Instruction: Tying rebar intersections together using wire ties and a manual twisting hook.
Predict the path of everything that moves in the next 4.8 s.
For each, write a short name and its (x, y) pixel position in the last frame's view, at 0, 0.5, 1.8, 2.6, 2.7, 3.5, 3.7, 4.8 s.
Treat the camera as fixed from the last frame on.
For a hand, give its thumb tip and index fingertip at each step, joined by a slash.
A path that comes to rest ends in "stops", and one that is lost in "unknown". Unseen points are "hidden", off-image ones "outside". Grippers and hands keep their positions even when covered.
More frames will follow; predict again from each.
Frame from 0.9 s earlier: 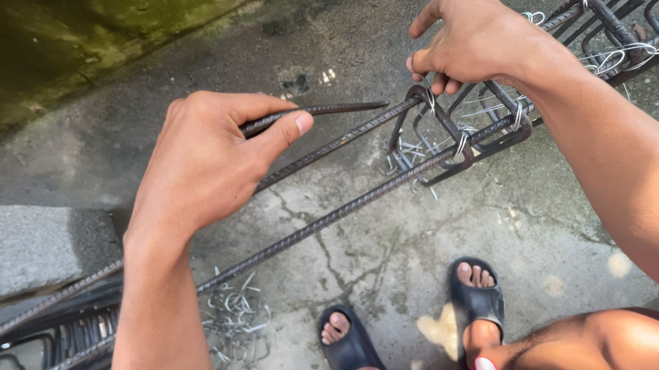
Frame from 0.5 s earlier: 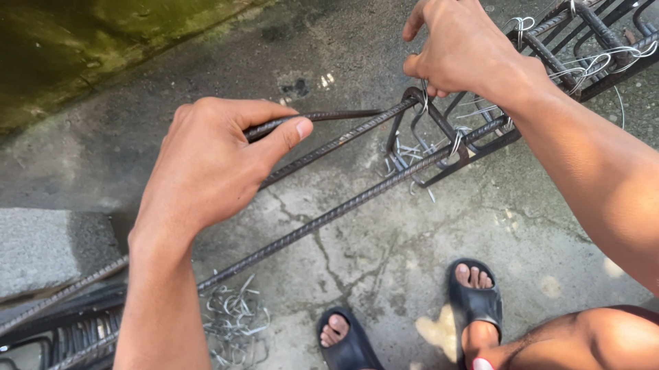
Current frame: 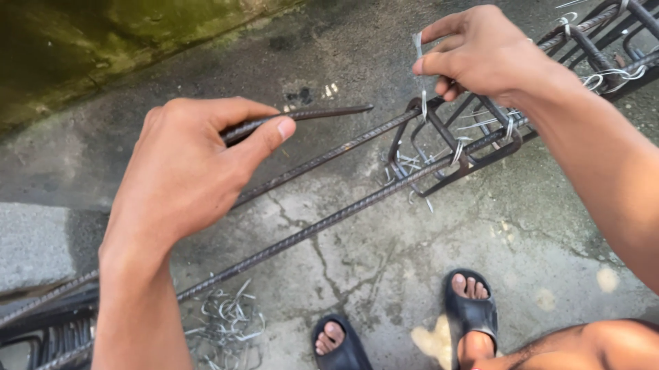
bent rebar twisting hook: (276, 117) (273, 117) (264, 115) (271, 98) (272, 101) (277, 103) (279, 92) (332, 186)
folded silver wire tie: (421, 74) (421, 100) (412, 77) (411, 126) (409, 128) (418, 74) (420, 78) (410, 107)
left hand: (279, 130)/(271, 120) (274, 127)/(267, 120) (263, 128)/(259, 121) (247, 104)/(256, 97) (248, 106)/(256, 98) (265, 115)/(273, 109) (252, 112)/(259, 106) (324, 241)/(311, 183)
right hand: (422, 66)/(422, 45) (428, 104)/(411, 91) (414, 90)/(413, 78) (428, 134)/(417, 128) (425, 136)/(416, 128) (421, 92)/(423, 58) (428, 110)/(437, 68) (424, 116)/(427, 110)

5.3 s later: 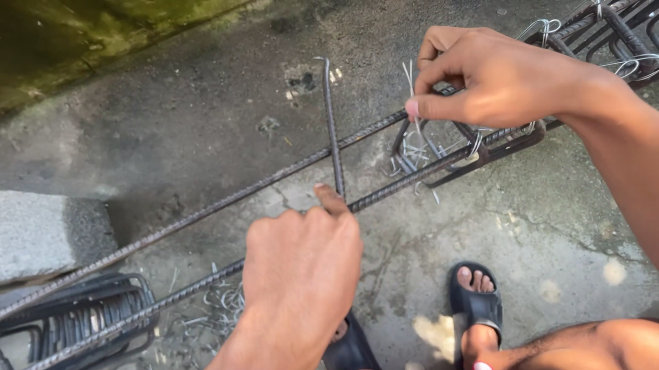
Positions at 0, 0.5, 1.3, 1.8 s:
folded silver wire tie: (413, 98) (408, 74) (413, 51) (380, 57)
left hand: (326, 243)/(312, 187) (435, 156)/(410, 126) (385, 87)/(388, 92) (356, 68)/(331, 29)
right hand: (419, 107)/(425, 112) (402, 43)/(397, 82) (391, 42)/outside (411, 4)/(398, 4)

